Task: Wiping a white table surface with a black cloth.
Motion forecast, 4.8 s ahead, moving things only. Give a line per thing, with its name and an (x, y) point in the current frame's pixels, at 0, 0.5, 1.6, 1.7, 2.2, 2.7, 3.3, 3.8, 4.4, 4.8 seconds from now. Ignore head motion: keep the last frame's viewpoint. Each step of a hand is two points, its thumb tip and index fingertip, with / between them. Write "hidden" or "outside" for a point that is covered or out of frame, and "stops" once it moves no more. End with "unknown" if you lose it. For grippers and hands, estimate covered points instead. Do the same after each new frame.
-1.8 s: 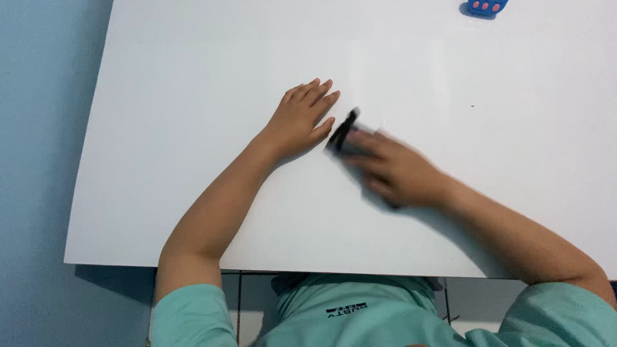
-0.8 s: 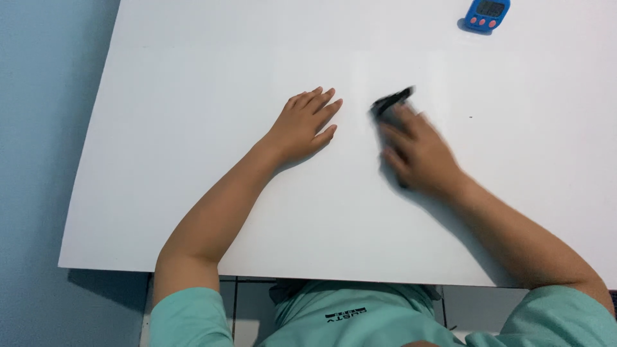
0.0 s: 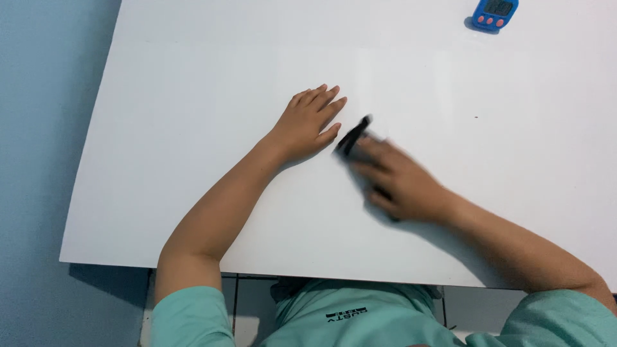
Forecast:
folded black cloth: (375, 169) (412, 134) (374, 172) (374, 171) (377, 165) (381, 160) (382, 157) (405, 137) (415, 126) (371, 164)
right hand: (374, 186)/(360, 156) (397, 147)/(398, 116) (367, 194)/(351, 170) (366, 195)/(353, 171) (370, 187)/(356, 163) (372, 181)/(357, 159) (374, 175)/(359, 156) (399, 150)/(389, 122) (400, 139)/(394, 109) (365, 188)/(353, 164)

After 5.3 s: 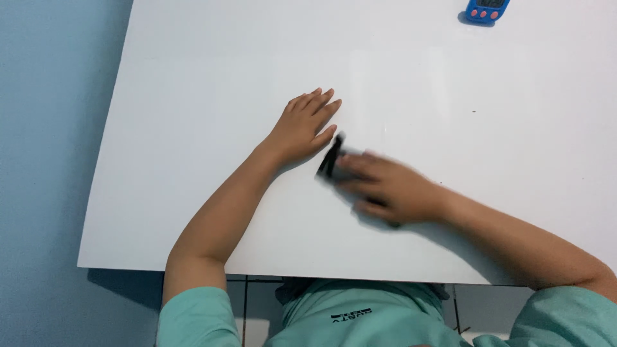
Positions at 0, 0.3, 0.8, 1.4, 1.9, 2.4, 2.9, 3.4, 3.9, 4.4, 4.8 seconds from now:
folded black cloth: (362, 183) (396, 138) (398, 136) (399, 136) (385, 152) (391, 143) (365, 177) (363, 183) (405, 132) (378, 161) (360, 183)
right hand: (358, 209)/(343, 188) (386, 157)/(375, 136) (384, 155)/(374, 134) (395, 149)/(375, 123) (386, 162)/(363, 149) (388, 153)/(368, 143) (365, 186)/(344, 178) (365, 185)/(345, 174) (400, 143)/(383, 124) (374, 183)/(352, 163) (355, 210)/(339, 167)

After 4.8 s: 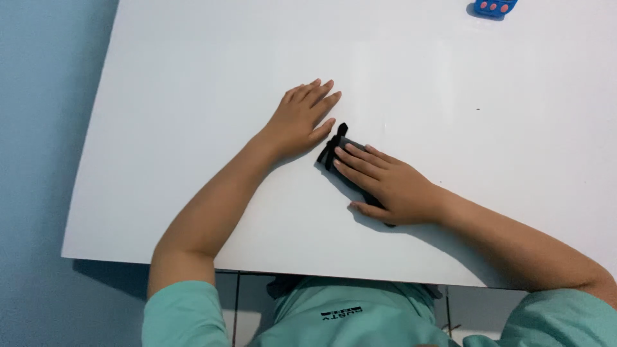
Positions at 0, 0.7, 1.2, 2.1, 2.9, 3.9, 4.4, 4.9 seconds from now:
folded black cloth: (361, 176) (364, 177) (366, 175) (370, 167) (394, 137) (394, 147) (392, 143) (394, 137)
right hand: (355, 203)/(340, 159) (359, 205)/(333, 180) (361, 196)/(343, 171) (362, 201)/(345, 177) (377, 161)/(367, 135) (373, 165)/(377, 122) (377, 159)/(379, 109) (371, 167)/(374, 116)

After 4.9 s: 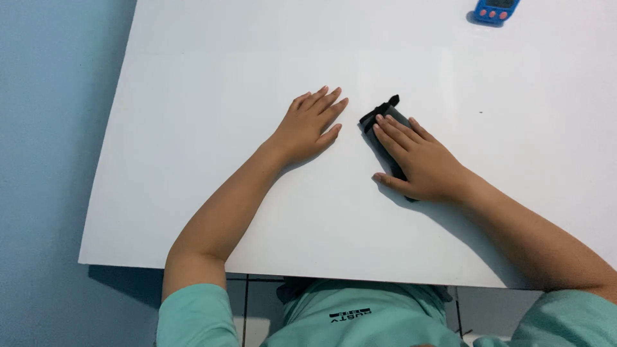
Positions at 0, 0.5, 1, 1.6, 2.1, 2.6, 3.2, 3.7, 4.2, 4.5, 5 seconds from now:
folded black cloth: (397, 147) (399, 141) (359, 189) (361, 186) (429, 123) (413, 127) (390, 148) (370, 170) (385, 157) (382, 159) (404, 136)
right hand: (376, 176)/(377, 126) (374, 173)/(371, 129) (364, 216)/(336, 191) (360, 218)/(332, 205) (406, 138)/(405, 105) (394, 148)/(382, 126) (375, 174)/(362, 154) (362, 196)/(349, 177) (374, 180)/(362, 160) (371, 187)/(355, 169) (387, 157)/(375, 134)

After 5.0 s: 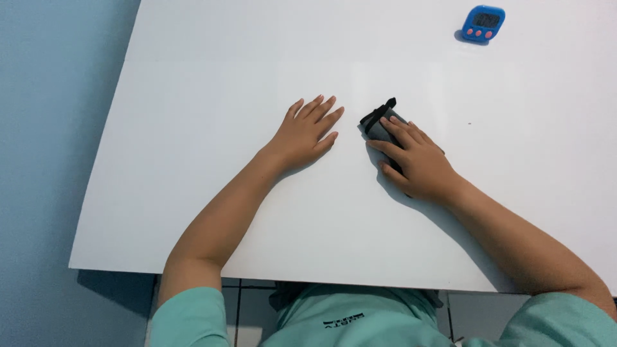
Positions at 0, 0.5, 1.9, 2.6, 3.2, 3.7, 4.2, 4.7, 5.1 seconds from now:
folded black cloth: (400, 146) (375, 171) (376, 171) (378, 165) (381, 166) (378, 167) (358, 185) (393, 149) (394, 149)
left hand: (335, 135)/(341, 110) (335, 138)/(341, 112) (336, 136)/(342, 109) (335, 135)/(341, 110) (332, 137)/(337, 111) (331, 140)/(336, 114) (326, 142)/(331, 116) stops
right hand: (383, 166)/(372, 143) (367, 199)/(352, 181) (362, 201)/(350, 175) (368, 195)/(355, 172) (369, 194)/(357, 171) (365, 195)/(349, 168) (352, 205)/(332, 182) (380, 164)/(366, 146) (381, 165)/(367, 146)

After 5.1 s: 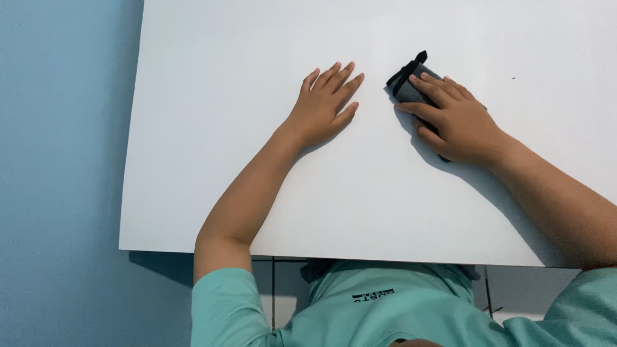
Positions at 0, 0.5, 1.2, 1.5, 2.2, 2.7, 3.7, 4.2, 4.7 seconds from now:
folded black cloth: (435, 105) (436, 104) (437, 107) (436, 106) (413, 130) (407, 136) (407, 133) (380, 176) (416, 129)
right hand: (419, 125)/(403, 103) (420, 126)/(403, 104) (421, 127)/(404, 105) (419, 127)/(402, 106) (402, 156)/(386, 137) (396, 169)/(379, 150) (398, 161)/(380, 142) (381, 208)/(361, 194) (406, 157)/(390, 138)

